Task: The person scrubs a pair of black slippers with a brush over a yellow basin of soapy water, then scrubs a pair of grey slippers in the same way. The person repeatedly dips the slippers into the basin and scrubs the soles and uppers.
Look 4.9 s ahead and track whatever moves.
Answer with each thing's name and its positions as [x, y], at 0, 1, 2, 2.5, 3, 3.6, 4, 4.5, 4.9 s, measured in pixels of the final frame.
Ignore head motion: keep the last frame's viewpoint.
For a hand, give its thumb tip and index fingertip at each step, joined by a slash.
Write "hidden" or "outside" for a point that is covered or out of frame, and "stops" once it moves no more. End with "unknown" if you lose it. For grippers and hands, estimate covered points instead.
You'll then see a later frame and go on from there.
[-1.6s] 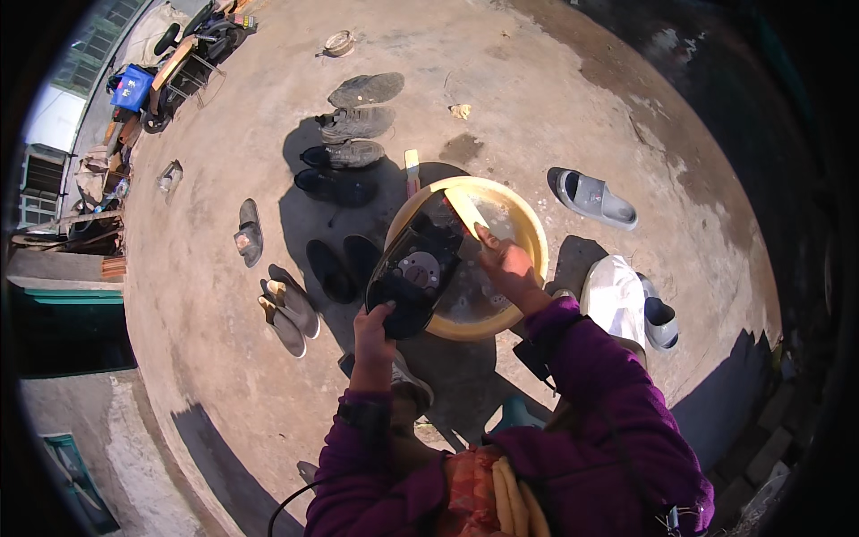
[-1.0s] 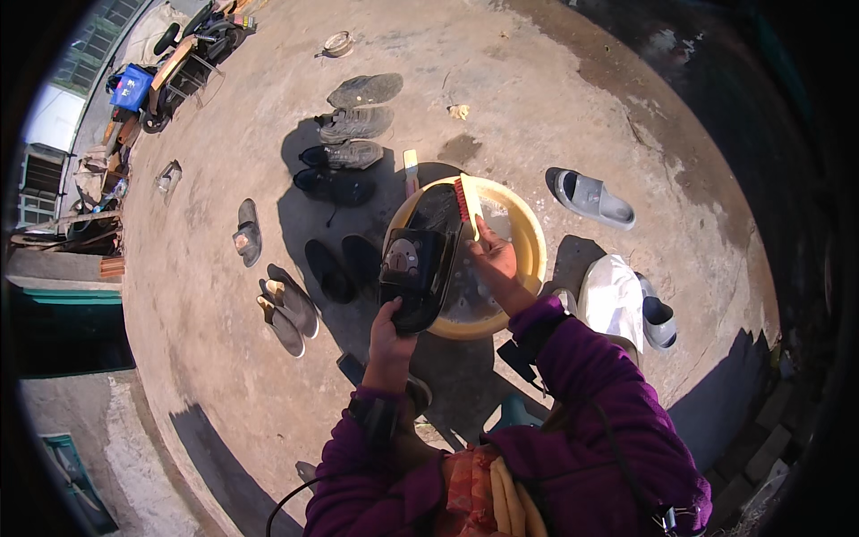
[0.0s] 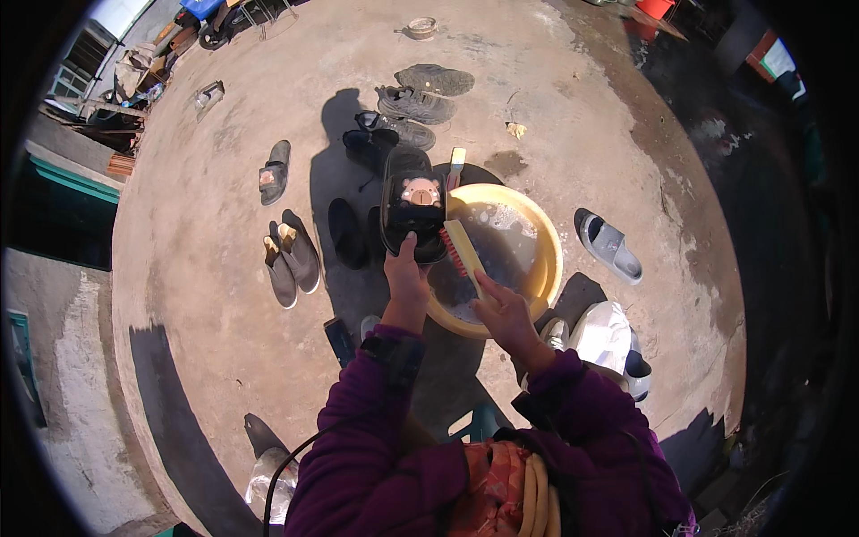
black slipper with bear design: [412, 204] [446, 241] [462, 284] [482, 299] [488, 302] [478, 287] [473, 296] [523, 280] [524, 312]
yellow scrub brush with red bristles: [464, 255] [462, 290] [501, 278] [508, 273] [531, 280] [545, 273] [528, 260] [620, 254] [580, 216]
left hand: [410, 235]/[405, 225] [437, 277]/[431, 261] [443, 314]/[435, 300] [460, 327]/[450, 315] [457, 328]/[450, 316] [446, 314]/[443, 303] [451, 320]/[454, 309] [464, 331]/[470, 313] [456, 348]/[444, 293]
right hand: [475, 302]/[481, 267] [470, 330]/[476, 294] [510, 306]/[508, 274] [523, 314]/[523, 280] [540, 315]/[543, 279] [532, 323]/[541, 289] [531, 307]/[536, 276] [608, 287]/[604, 266] [557, 295]/[582, 231]

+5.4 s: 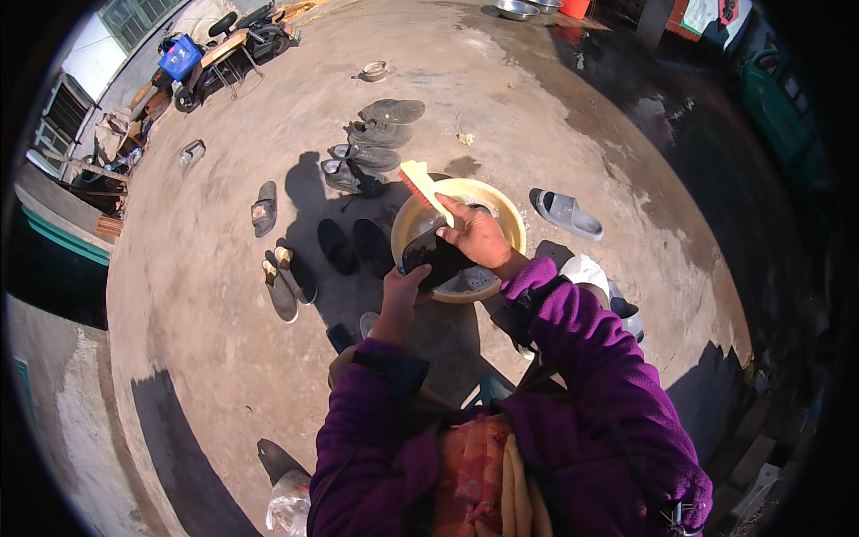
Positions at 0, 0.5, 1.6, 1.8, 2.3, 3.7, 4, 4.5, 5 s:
black slipper with bear design: [434, 255] [456, 223] [454, 232] [432, 234] [434, 232] [433, 252] [399, 221] [453, 238] [408, 209]
yellow scrub brush with red bristles: [425, 191] [477, 209] [460, 245] [456, 253] [447, 257] [451, 255] [474, 301] [470, 226] [484, 290]
left hand: [429, 267]/[423, 259] [453, 269]/[442, 256] [464, 284]/[460, 268] [440, 272]/[437, 260] [437, 272]/[437, 260] [435, 275]/[435, 268] [406, 253]/[404, 240] [452, 271]/[452, 256] [411, 252]/[409, 233]
right hand: [442, 239]/[438, 201] [475, 230]/[481, 211] [465, 235]/[463, 231] [468, 285]/[469, 265] [460, 294]/[460, 272] [462, 283]/[461, 270] [490, 326]/[488, 307] [463, 240]/[465, 222] [493, 318]/[491, 302]

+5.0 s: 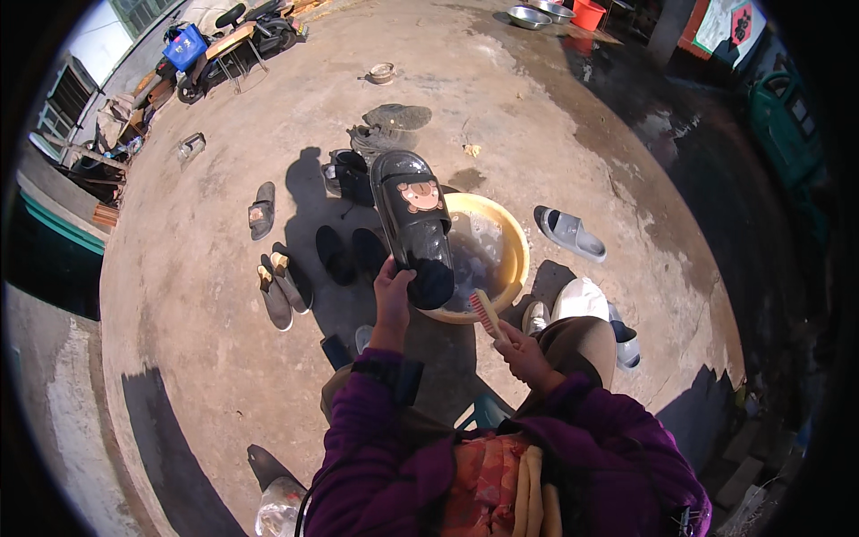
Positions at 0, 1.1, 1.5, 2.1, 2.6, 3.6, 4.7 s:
black slipper with bear design: [412, 228] [473, 254] [458, 267] [471, 224] [461, 230] [474, 240] [244, 321]
yellow scrub brush with red bristles: [486, 315] [489, 251] [475, 266] [470, 205] [456, 212] [513, 232] [464, 232]
left hand: [413, 274]/[411, 254] [466, 306]/[452, 281] [445, 300]/[438, 287] [490, 311]/[489, 291] [488, 309]/[483, 298] [459, 299]/[444, 281] [248, 361]/[257, 357]
right hand: [494, 345]/[492, 328] [488, 285]/[503, 266] [483, 291]/[489, 280] [503, 216]/[500, 205] [492, 224]/[487, 210] [481, 243]/[482, 247] [456, 257]/[461, 256]

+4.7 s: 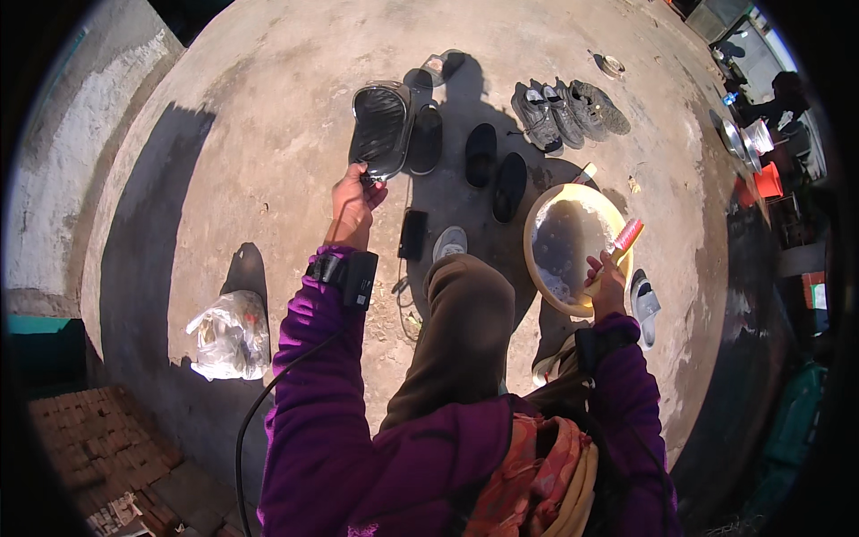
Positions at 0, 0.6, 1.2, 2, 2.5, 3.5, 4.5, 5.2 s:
black slipper with bear design: [380, 132] [295, 299] [305, 276] stops
yellow scrub brush with red bristles: [624, 242] [688, 265] [627, 491] [596, 401] [636, 421] [595, 246] [571, 242] [567, 237]
grey slipper: [613, 415] [613, 415] [613, 415] [613, 410] [623, 426] [565, 239] [558, 244] [572, 237]
left hand: [362, 167]/[370, 172] [282, 312]/[283, 324] [410, 166]/[387, 165] [464, 168]/[441, 161] [522, 198]/[508, 191] [525, 253]/[521, 242] [526, 253]/[519, 247] [534, 245]/[528, 234]
right hand: [605, 251]/[603, 254] [666, 273]/[664, 274] [616, 478]/[614, 479] [590, 419]/[592, 416] [619, 429]/[619, 432] [591, 275]/[598, 258] [574, 270]/[574, 248] [572, 268]/[568, 244]

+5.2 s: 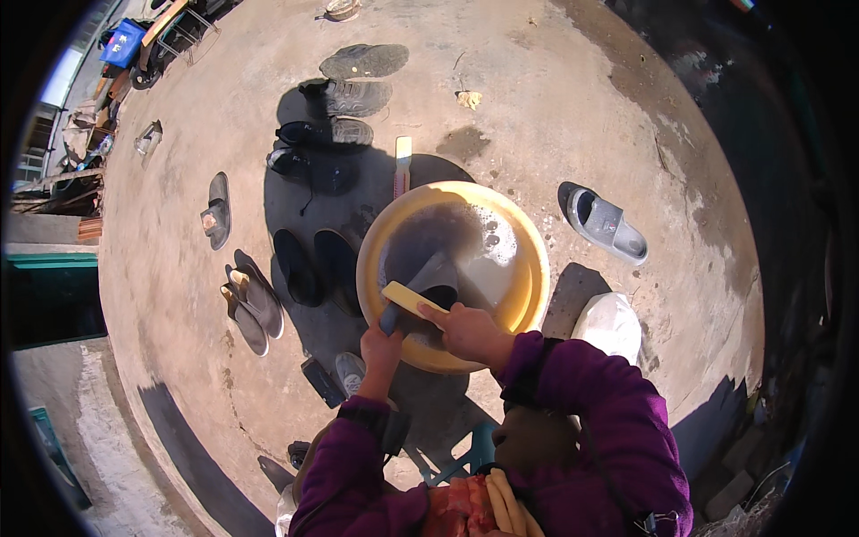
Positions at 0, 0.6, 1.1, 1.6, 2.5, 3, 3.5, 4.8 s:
yellow scrub brush with red bristles: [412, 302] [443, 287] [438, 281] [450, 259] [495, 322] [494, 325] [559, 302] [476, 257]
grey slipper: [423, 287] [427, 302] [419, 314] [412, 377] [470, 353] [470, 353] [470, 353] [442, 270]
left hand: [398, 328]/[387, 318] [405, 336]/[395, 322] [407, 338]/[402, 334] [361, 355]/[364, 350] unknown
right hand: [447, 332]/[421, 306] [478, 312]/[458, 282] [469, 308]/[450, 277] [447, 338]/[437, 309] [490, 374]/[486, 338] [489, 377]/[488, 335] [538, 346]/[548, 303] [489, 290]/[488, 264]

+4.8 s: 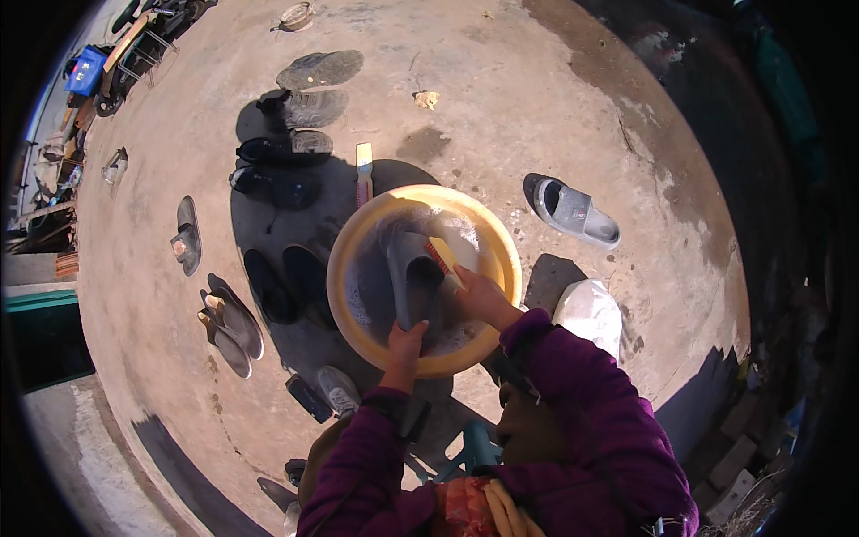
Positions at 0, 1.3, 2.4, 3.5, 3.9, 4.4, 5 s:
yellow scrub brush with red bristles: [444, 259] [449, 313] [429, 281] [442, 294] [418, 341] [406, 349] [369, 349]
grey slipper: [412, 275] [432, 306] [419, 300] [426, 294] [388, 275] [368, 280] [392, 290]
left hand: [423, 321]/[414, 317] [437, 335]/[433, 331] [436, 335]/[431, 331] [442, 329]/[438, 328] [392, 330]/[378, 320] [366, 344]/[346, 326] [376, 346]/[362, 331]
right hand: [461, 291]/[458, 264] [470, 332]/[459, 315] [434, 290]/[433, 284] [453, 314]/[446, 300] [444, 386]/[421, 341] [450, 381]/[428, 342] [407, 388]/[388, 343]

